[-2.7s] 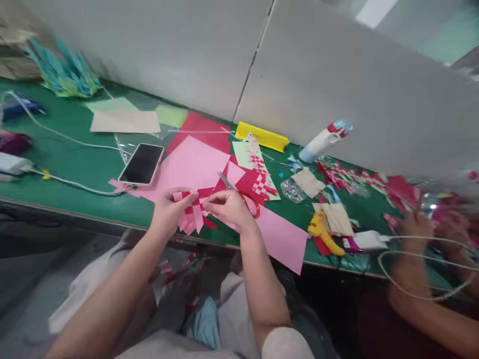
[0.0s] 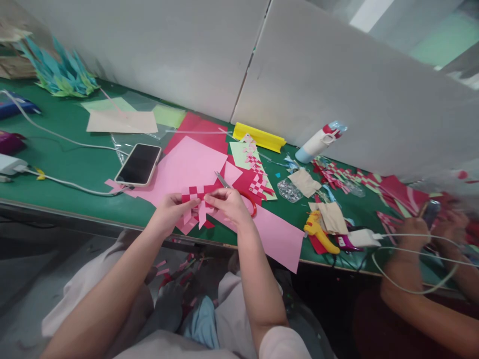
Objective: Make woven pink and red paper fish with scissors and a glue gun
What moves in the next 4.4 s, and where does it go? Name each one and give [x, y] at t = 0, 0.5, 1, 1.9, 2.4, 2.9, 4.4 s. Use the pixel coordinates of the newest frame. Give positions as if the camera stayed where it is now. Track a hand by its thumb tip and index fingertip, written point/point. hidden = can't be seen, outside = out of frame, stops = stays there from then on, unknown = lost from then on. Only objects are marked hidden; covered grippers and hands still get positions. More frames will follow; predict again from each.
pink and red woven paper piece with loose strip ends: [198, 197] [200, 196] [195, 185] [208, 200] [208, 202] [205, 199] [204, 203]
left hand: [203, 200]/[200, 203] [198, 196]/[196, 201] [187, 190]/[185, 189] [172, 183]/[184, 178] [200, 200]/[194, 191] [195, 196]/[190, 189] [187, 205]/[194, 203]
right hand: [204, 198]/[205, 199] [207, 193]/[208, 195] [208, 186]/[207, 191] [216, 191]/[221, 196] [221, 183]/[215, 194] [213, 197]/[213, 198] [211, 200]/[213, 201]

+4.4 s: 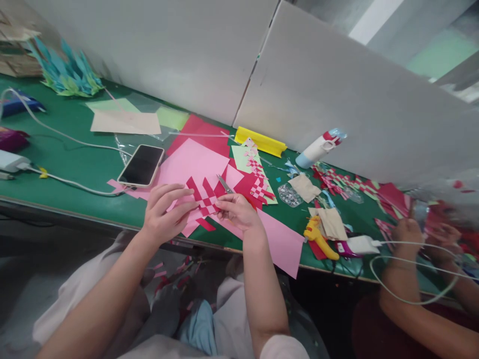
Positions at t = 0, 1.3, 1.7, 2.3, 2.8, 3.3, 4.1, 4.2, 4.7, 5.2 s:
pink and red woven paper piece with loose strip ends: [207, 205] [203, 196] [205, 204] [206, 204] [209, 202] [211, 200] [220, 194] [221, 195] [216, 200] [217, 198]
left hand: [190, 207]/[198, 206] [196, 197]/[191, 199] [197, 205]/[179, 208] [200, 206]/[186, 208] [188, 188]/[188, 194] [201, 195]/[196, 197] [206, 203]/[202, 199] [207, 204]/[202, 199] [214, 209]/[209, 212] [214, 209]/[209, 211]
right hand: [215, 203]/[215, 204] [212, 196]/[212, 196] [216, 192]/[215, 196] [216, 193]/[216, 197] [217, 193]/[220, 198] [221, 192]/[222, 200] [226, 196]/[230, 198] [226, 196]/[229, 199] [220, 201]/[221, 205] [213, 206]/[219, 212]

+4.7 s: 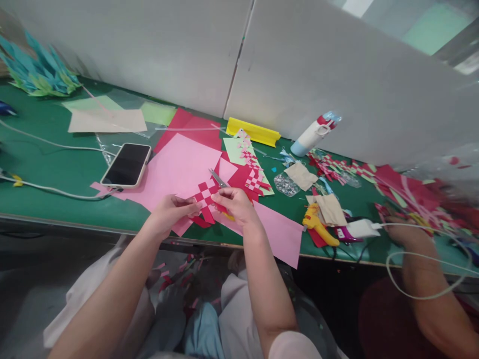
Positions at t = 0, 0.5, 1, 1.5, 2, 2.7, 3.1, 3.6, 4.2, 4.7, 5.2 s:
pink and red woven paper piece with loose strip ends: [207, 195] [208, 194] [198, 188] [213, 190] [207, 219] [198, 188] [190, 201] [193, 206] stops
left hand: [205, 205]/[201, 209] [205, 205]/[201, 208] [191, 193]/[190, 191] [204, 209]/[207, 195] [197, 199]/[199, 205] [189, 192]/[182, 196] [183, 211]/[176, 221] [185, 221]/[190, 213] stops
right hand: [211, 196]/[213, 201] [204, 202]/[212, 208] [221, 182]/[214, 192] [222, 183]/[223, 194] [206, 211]/[220, 215] [210, 196]/[210, 199] [206, 194]/[209, 198] [204, 202]/[194, 200] [205, 201]/[195, 198] [216, 197]/[205, 194] [214, 200]/[204, 198]

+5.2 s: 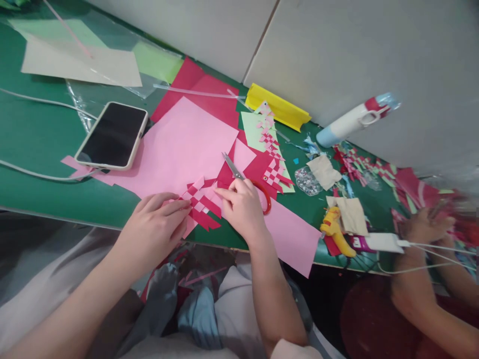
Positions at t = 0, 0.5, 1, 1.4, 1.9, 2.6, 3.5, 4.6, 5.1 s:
pink and red woven paper piece with loose strip ends: [199, 200] [196, 200] [198, 200] [200, 199] [200, 194] [204, 194] [204, 189] [205, 189] [212, 197]
left hand: [187, 219]/[191, 210] [170, 202]/[174, 196] [181, 204]/[185, 199] [189, 202]/[188, 190] [192, 194]/[186, 180] [198, 193]/[190, 180] [193, 186]/[187, 173] [195, 188]/[187, 174] [207, 200]/[199, 184]
right hand: [226, 195]/[213, 190] [226, 195]/[213, 190] [219, 200]/[212, 190] [218, 201]/[212, 190] [237, 191]/[225, 189] [226, 205]/[224, 210] [218, 210]/[218, 215] [215, 209]/[218, 212] [225, 197]/[225, 205]

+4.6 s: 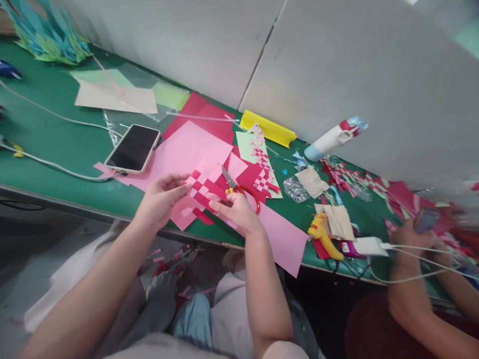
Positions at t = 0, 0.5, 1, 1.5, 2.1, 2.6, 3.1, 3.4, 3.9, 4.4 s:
pink and red woven paper piece with loose strip ends: [201, 187] [207, 194] [205, 205] [203, 182] [203, 182] [199, 207] [197, 211] [200, 206] [210, 188] [204, 187]
left hand: [193, 185]/[188, 176] [202, 194]/[197, 184] [205, 198]/[202, 195] [195, 205]/[193, 209] [190, 203]/[190, 205] [197, 194]/[191, 187] [201, 193]/[193, 188] [199, 187]/[197, 188] [207, 200]/[202, 196] [200, 192]/[192, 192]
right hand: [209, 203]/[212, 208] [216, 193]/[218, 202] [212, 201]/[218, 207] [228, 195]/[215, 203] [232, 199]/[223, 211] [223, 192]/[224, 201] [229, 183]/[226, 203] [222, 190]/[222, 194] [234, 181]/[232, 191] [234, 184]/[231, 197]

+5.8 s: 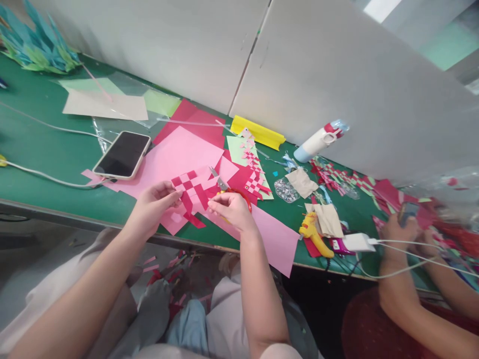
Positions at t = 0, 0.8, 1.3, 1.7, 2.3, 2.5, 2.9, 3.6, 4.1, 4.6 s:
pink and red woven paper piece with loose strip ends: [188, 187] [191, 205] [192, 206] [199, 194] [195, 194] [196, 195] [199, 195] [192, 197] [191, 203] [192, 204]
left hand: [185, 192]/[174, 191] [180, 206]/[186, 203] [172, 209]/[185, 205] [192, 195]/[192, 190] [197, 202]/[190, 194] [194, 199]/[190, 190] [186, 202]/[190, 191] [190, 198]/[184, 198] [162, 206]/[174, 204] [163, 218]/[180, 216]
right hand: [208, 202]/[209, 210] [218, 193]/[222, 182] [219, 193]/[217, 200] [221, 188]/[222, 197] [230, 181]/[221, 195] [218, 191]/[218, 191] [220, 191]/[219, 188] [216, 195]/[216, 198] [215, 200]/[216, 206] [207, 207]/[194, 198]

